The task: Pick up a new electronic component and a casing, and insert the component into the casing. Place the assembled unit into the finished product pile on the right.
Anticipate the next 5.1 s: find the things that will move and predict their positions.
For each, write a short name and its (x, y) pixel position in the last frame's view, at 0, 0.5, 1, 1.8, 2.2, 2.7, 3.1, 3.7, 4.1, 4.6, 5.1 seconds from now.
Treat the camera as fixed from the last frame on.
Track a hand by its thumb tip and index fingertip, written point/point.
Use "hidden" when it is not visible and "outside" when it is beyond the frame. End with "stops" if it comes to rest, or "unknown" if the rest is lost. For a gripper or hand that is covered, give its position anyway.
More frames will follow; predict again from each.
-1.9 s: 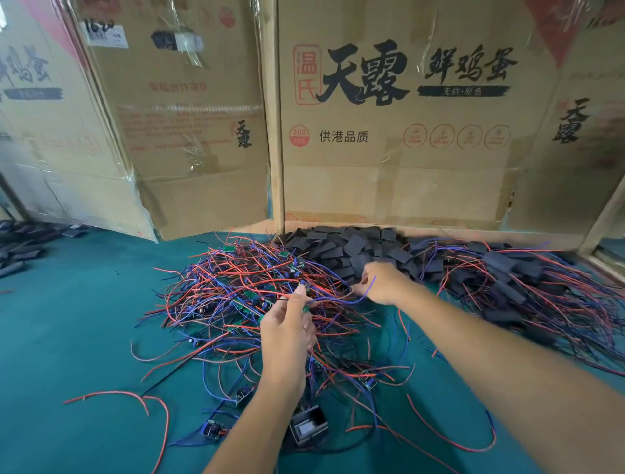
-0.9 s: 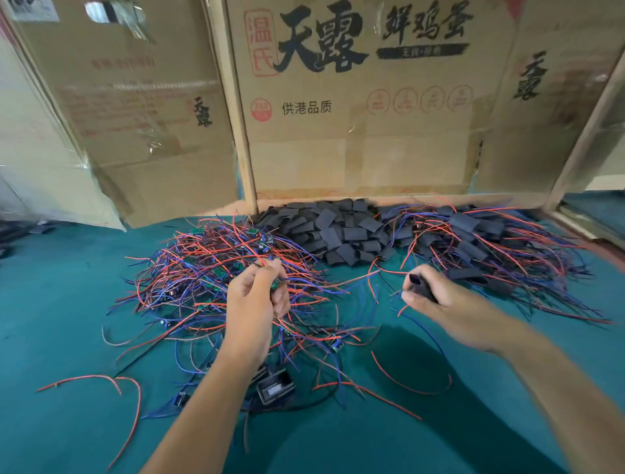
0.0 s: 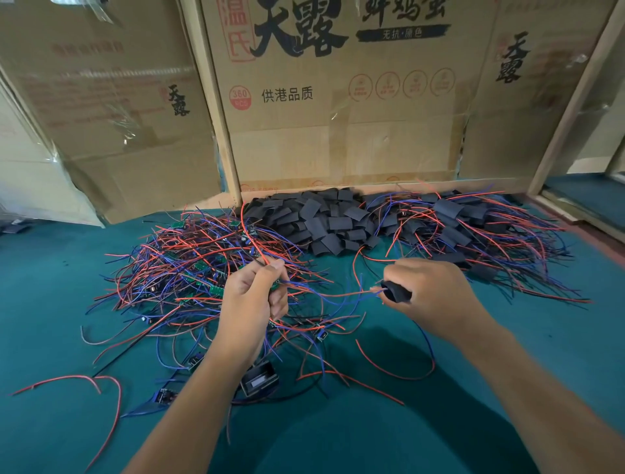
small circuit board with red and blue wires: (276, 285) (286, 286) (273, 281) (272, 280) (284, 283) (312, 289) (329, 300) (336, 298) (340, 294) (347, 297) (345, 300)
black sleeve casing: (396, 291) (383, 297) (386, 289) (392, 277) (372, 289) (367, 294) (356, 295) (353, 301) (354, 298) (352, 298) (347, 300)
left hand: (277, 263)/(282, 285) (288, 264)/(293, 288) (275, 259)/(282, 281) (274, 258)/(279, 280) (288, 262)/(291, 281) (326, 289)/(333, 290) (329, 289)/(340, 294) (332, 297)/(331, 291) (335, 296)/(335, 293) (340, 306)/(342, 301) (337, 299)/(349, 302)
right hand: (385, 292)/(406, 294) (369, 303)/(389, 301) (389, 271)/(403, 282) (369, 290)/(380, 266) (356, 302)/(364, 280) (363, 322)/(377, 296) (334, 303)/(345, 278) (336, 316)/(345, 292) (338, 313)/(344, 284) (340, 316)/(344, 285) (348, 307)/(345, 292)

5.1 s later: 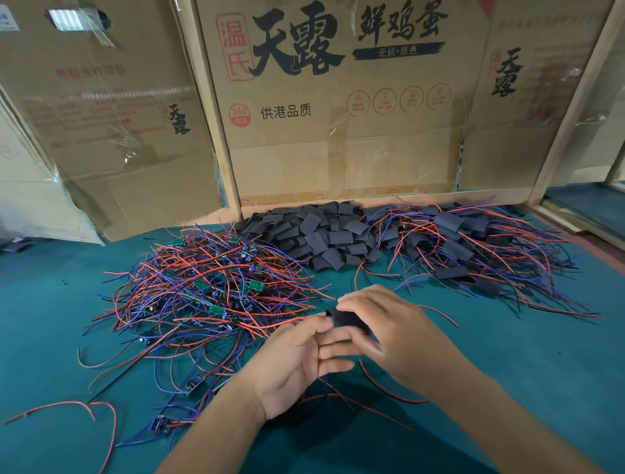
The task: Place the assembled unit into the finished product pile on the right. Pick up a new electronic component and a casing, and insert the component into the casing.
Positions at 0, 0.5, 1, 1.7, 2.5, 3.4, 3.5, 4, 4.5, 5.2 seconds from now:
small circuit board with red and blue wires: (347, 320) (443, 200) hidden hidden hidden hidden hidden hidden hidden hidden
black sleeve casing: (349, 320) (443, 200) hidden hidden hidden hidden hidden hidden hidden hidden
small circuit board with red and blue wires: hidden (253, 284) (250, 285) (272, 263) (292, 298) (285, 290) (285, 292) (289, 292) (293, 294) (286, 289)
black sleeved unit with wires: hidden hidden hidden hidden hidden (391, 267) (391, 267) (393, 273) (385, 233) (422, 164)
left hand: (338, 319)/(351, 320) (309, 298)/(315, 277) (343, 344)/(344, 345) (315, 313)/(309, 326) (317, 299)/(310, 299) (310, 292)/(305, 294) (310, 292)/(307, 296) (310, 294)/(309, 297) (314, 295)/(310, 299) (307, 292)/(307, 298)
right hand: (351, 327)/(347, 311) (434, 216)/(450, 188) (257, 285)/(263, 284) (280, 263)/(285, 256) (378, 262)/(369, 247) (394, 241)/(398, 239) (387, 262)/(388, 250) (396, 276)/(390, 267) (409, 221)/(409, 198) (463, 168)/(462, 159)

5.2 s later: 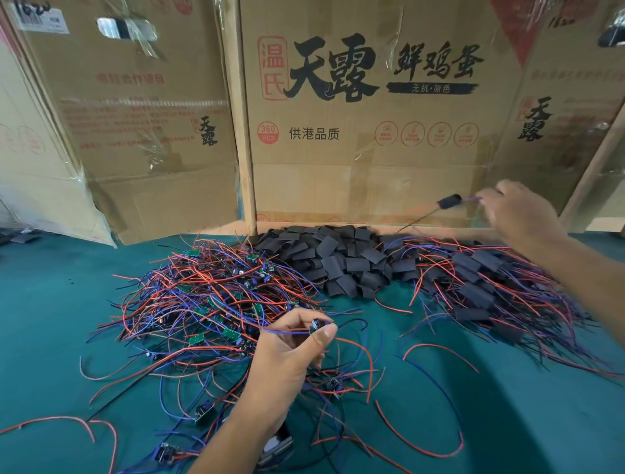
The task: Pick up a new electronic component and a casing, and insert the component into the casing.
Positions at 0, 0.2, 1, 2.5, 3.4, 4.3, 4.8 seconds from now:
small circuit board with red and blue wires: (318, 326) (320, 329) (318, 326) (312, 337) (327, 383) (341, 427) (339, 434)
black sleeve casing: hidden hidden hidden (420, 341) (385, 381) (365, 281) (339, 317)
left hand: (333, 327)/(330, 331) (334, 330)/(332, 332) (336, 325)/(330, 331) (296, 299)/(338, 309) (273, 296)/(308, 304) (330, 308)/(334, 342) (319, 332)/(325, 326)
right hand: (490, 209)/(489, 200) (459, 252)/(457, 236) (385, 287)/(394, 271) (400, 339)/(395, 319) (361, 392)/(354, 362) (374, 270)/(353, 266) (351, 306)/(334, 304)

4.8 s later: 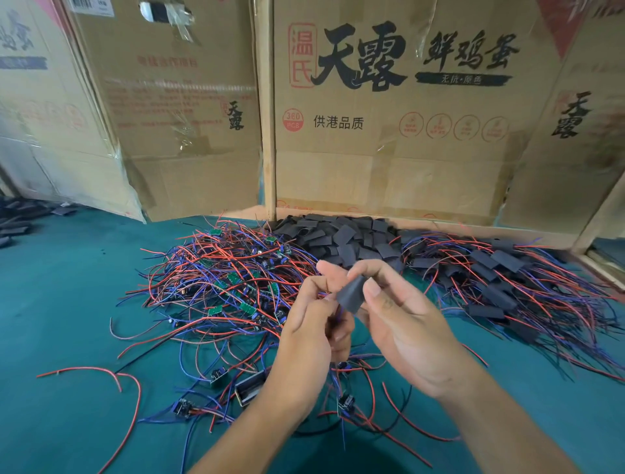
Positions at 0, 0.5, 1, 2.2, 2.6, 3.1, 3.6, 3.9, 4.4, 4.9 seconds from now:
small circuit board with red and blue wires: (346, 402) (347, 385) (373, 346) (389, 318) (385, 323) (382, 322) (381, 323) (373, 320) (371, 322) (385, 325)
black sleeve casing: (353, 293) (315, 281) (318, 286) (364, 307) (360, 311) (364, 316) (368, 319) (368, 318) (367, 321) (385, 325)
left hand: (332, 307)/(338, 302) (313, 278)/(313, 296) (321, 291)/(333, 292) (360, 309)/(384, 320) (360, 305)/(372, 292) (374, 311)/(374, 289) (378, 312)/(375, 290) (372, 315)/(377, 294) (375, 318)/(380, 303) (386, 334)/(389, 298)
right hand: (365, 283)/(349, 280) (339, 410)/(335, 372) (353, 358)/(358, 359) (382, 328)/(392, 329) (382, 332)/(386, 331) (387, 330)/(384, 324) (383, 329)/(393, 326) (389, 324)/(386, 321) (384, 331)/(383, 331) (394, 323)/(392, 316)

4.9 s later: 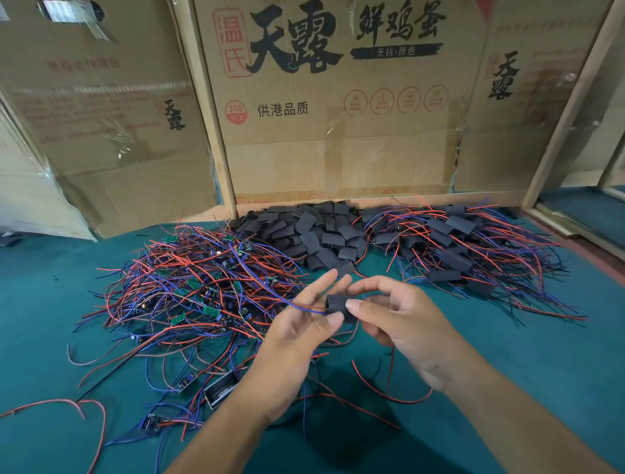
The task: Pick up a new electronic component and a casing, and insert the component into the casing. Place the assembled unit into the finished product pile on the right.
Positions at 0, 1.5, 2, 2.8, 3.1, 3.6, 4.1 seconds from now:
small circuit board with red and blue wires: (340, 305) (350, 315) (401, 239) hidden hidden hidden hidden
black sleeve casing: (340, 305) (350, 315) (401, 239) hidden hidden hidden hidden
black sleeve casing: hidden hidden hidden hidden (347, 253) (369, 300) (371, 314)
left hand: (340, 313)/(342, 278) (324, 296)/(320, 320) (319, 296)/(320, 322) (332, 314)/(330, 338) (329, 311)/(324, 337) (251, 306)/(230, 329) (262, 274)/(258, 289)
right hand: (349, 302)/(346, 295) (339, 332)/(345, 299) (390, 240)/(389, 227) (335, 268)/(356, 267) (342, 258)/(351, 256) (360, 306)/(353, 294) (360, 312)/(370, 324)

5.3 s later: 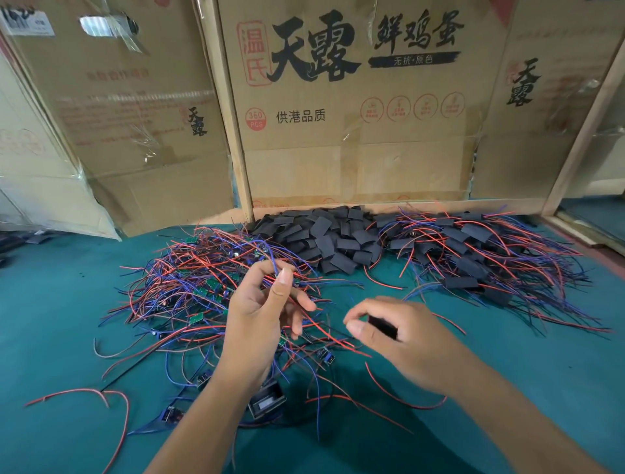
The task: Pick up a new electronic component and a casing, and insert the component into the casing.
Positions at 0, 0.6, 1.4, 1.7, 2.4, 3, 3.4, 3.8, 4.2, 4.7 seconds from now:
black sleeve casing: (383, 327) (375, 343) (373, 348) (369, 332) (363, 331) (360, 325) (356, 331) (362, 334) (367, 321) (367, 318)
small circuit board with red and blue wires: (279, 283) (284, 274) (269, 252) (255, 249) (268, 250) (310, 274) (305, 296) (311, 297) (348, 306) (353, 311)
left hand: (285, 271)/(292, 275) (291, 271)/(313, 281) (299, 278)/(321, 288) (286, 271)/(309, 280) (307, 286)/(328, 295) (337, 302)/(346, 286) (307, 284)/(334, 312) (305, 288)/(318, 287) (341, 309)/(347, 301) (347, 316)/(351, 309)
right hand: (352, 324)/(349, 328) (345, 337)/(339, 357) (354, 323)/(331, 335) (351, 335)/(338, 294) (350, 346)/(338, 309) (343, 336)/(338, 322) (344, 342)/(338, 318) (348, 341)/(341, 316) (348, 334)/(356, 312) (347, 326)/(352, 307)

